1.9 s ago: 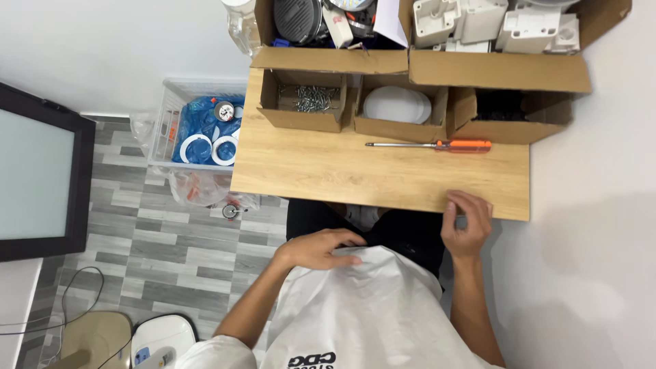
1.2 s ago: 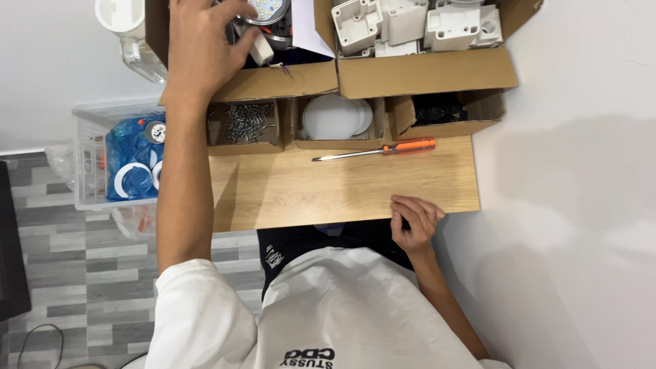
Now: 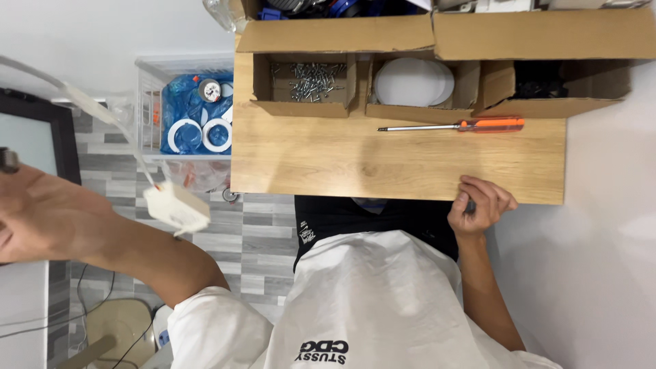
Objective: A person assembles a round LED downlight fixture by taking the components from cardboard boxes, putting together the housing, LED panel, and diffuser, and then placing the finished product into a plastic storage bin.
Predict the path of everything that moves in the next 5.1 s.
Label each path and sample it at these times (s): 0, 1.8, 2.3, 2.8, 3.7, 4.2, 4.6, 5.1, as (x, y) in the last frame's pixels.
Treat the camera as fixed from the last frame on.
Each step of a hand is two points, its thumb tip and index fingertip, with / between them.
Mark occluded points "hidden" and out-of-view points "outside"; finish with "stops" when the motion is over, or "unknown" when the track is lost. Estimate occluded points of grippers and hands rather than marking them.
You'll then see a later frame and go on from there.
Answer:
round gray LED housing with cable: (6, 160) (327, 158) (329, 159) (329, 158) (330, 162) (331, 160) (330, 166) (341, 160)
white LED driver box: (177, 207) (209, 153) (209, 153) (209, 153) (209, 153) (209, 153) (212, 153) (216, 154)
left hand: (6, 178)/(19, 235) (354, 178)/(356, 171) (357, 178)/(357, 171) (360, 184)/(357, 172) (359, 185)/(358, 175) (359, 190)/(348, 168) (236, 168)/(225, 132) (229, 171)/(221, 146)
right hand: (469, 196)/(462, 193) outside unknown

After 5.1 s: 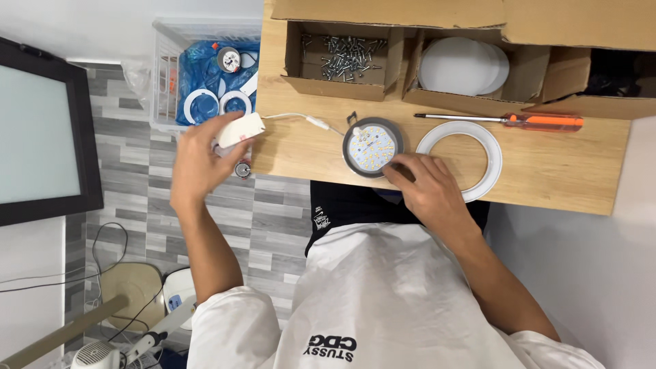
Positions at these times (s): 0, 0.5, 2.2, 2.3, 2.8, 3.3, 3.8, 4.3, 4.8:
round gray LED housing with cable: (372, 147) (393, 138) stops
white LED driver box: (241, 130) (283, 144) stops
frosted white diffuser disc: (456, 66) (456, 66) (456, 66) (455, 69) (458, 71) (484, 104) (516, 146) (471, 159) (470, 160)
left hand: (253, 149)/(247, 122) (302, 151)/(282, 132) (439, 228)/(442, 220) (437, 224)/(442, 216) (433, 219)/(441, 210) (434, 220)/(440, 211) (446, 228)/(449, 217) (463, 205)/(484, 142) (447, 199)/(473, 144)
right hand: (396, 176)/(389, 181) (412, 178)/(412, 160) (453, 95)/(481, 68) (455, 99)/(481, 69) (504, 95)/(475, 62) unknown

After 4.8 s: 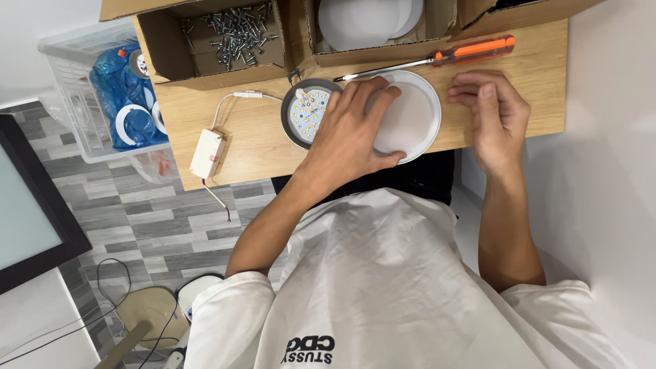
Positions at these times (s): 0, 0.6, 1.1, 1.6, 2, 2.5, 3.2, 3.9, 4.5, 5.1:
round gray LED housing with cable: (313, 113) (313, 113) (315, 113) (321, 112) (320, 139) (364, 162) (400, 117) stops
white LED driver box: (207, 154) (207, 154) (207, 154) (207, 154) (194, 156) (225, 168) (254, 158) (246, 144) stops
left hand: (395, 161)/(401, 96) (393, 162)/(397, 109) (340, 177)/(323, 147) (335, 152)/(335, 148) (338, 187)/(326, 168) (339, 186)/(321, 139) (380, 129)/(374, 98) (380, 128)/(379, 102) stops
right hand: (492, 87)/(462, 82) (487, 95)/(460, 89) (421, 128)/(421, 117) (362, 167)/(355, 165) (339, 175)/(340, 179) (402, 194)/(426, 163) (426, 123)/(433, 95) (413, 127)/(424, 97) stops

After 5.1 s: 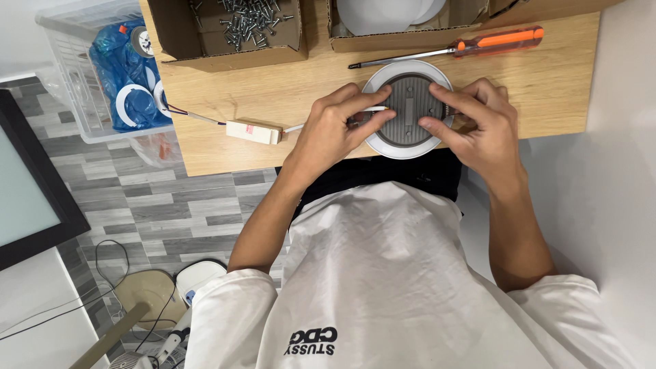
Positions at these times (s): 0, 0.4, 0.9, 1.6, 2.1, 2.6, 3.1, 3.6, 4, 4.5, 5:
round gray LED housing with cable: (409, 110) (408, 109) (411, 109) (409, 126) (389, 139) (391, 134) (390, 137) (388, 143) (373, 135) (384, 127) (386, 126)
white LED driver box: (252, 132) (248, 126) (247, 119) (244, 116) (241, 119) (242, 117) (247, 117) (254, 118) (249, 113) (246, 111) (243, 109)
white plastic trim ring: (407, 110) (407, 110) (407, 110) (416, 124) (414, 140) (414, 135) (416, 136) (415, 142) (394, 133) (405, 126) (403, 125)
left hand: (391, 123)/(394, 97) (392, 123)/(391, 101) (429, 149)/(436, 81) (433, 167)/(441, 102) (417, 186)/(412, 104) (410, 176)/(414, 93) (403, 178)/(413, 98) (398, 180)/(399, 99) (384, 176)/(382, 95) (399, 173)/(398, 89) (412, 177)/(406, 92)
right hand: (423, 123)/(435, 90) (420, 125)/(430, 92) (420, 125)/(435, 100) (426, 180)/(472, 91) (381, 213)/(446, 79) (380, 207)/(454, 69) (383, 210)/(453, 62) (384, 207)/(410, 66) (391, 193)/(411, 74) (420, 162)/(412, 59) (434, 128)/(404, 61)

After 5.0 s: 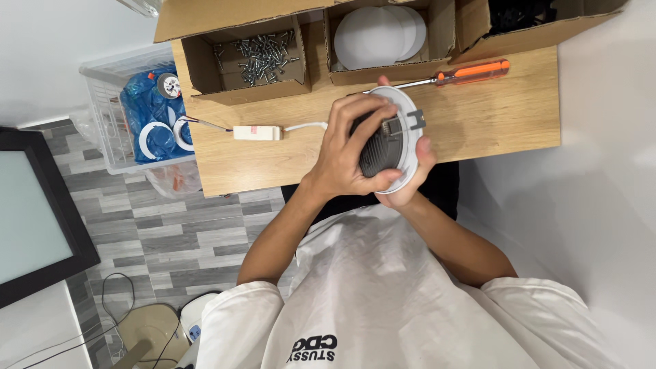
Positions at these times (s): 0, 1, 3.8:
round gray LED housing with cable: (381, 141) (358, 144) (83, 103)
white LED driver box: (257, 133) (248, 135) (175, 101)
white plastic trim ring: (396, 139) (368, 151) (85, 102)
left hand: (406, 183)/(396, 111) (362, 186)/(360, 130) (73, 99)/(79, 92)
right hand: (423, 141)/(394, 88) (416, 130)/(383, 104) (310, 167)/(308, 165)

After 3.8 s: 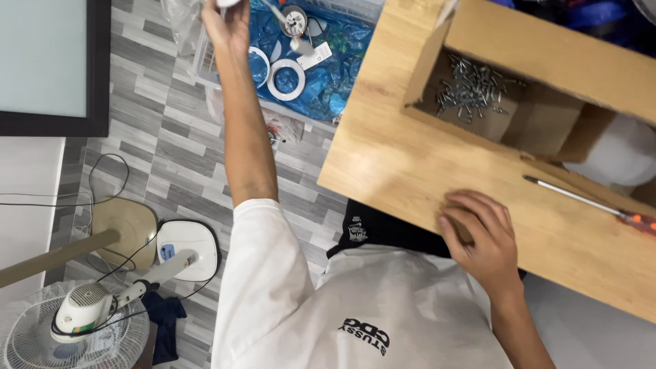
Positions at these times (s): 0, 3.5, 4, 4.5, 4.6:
round gray LED housing with cable: (226, 2) (347, 82) stops
white LED driver box: (300, 45) (378, 120) stops
white plastic trim ring: (228, 2) (347, 82) stops
left hand: outside (426, 231)/(398, 190) (424, 231)/(406, 189) (410, 247)/(387, 174) (437, 265)/(413, 205)

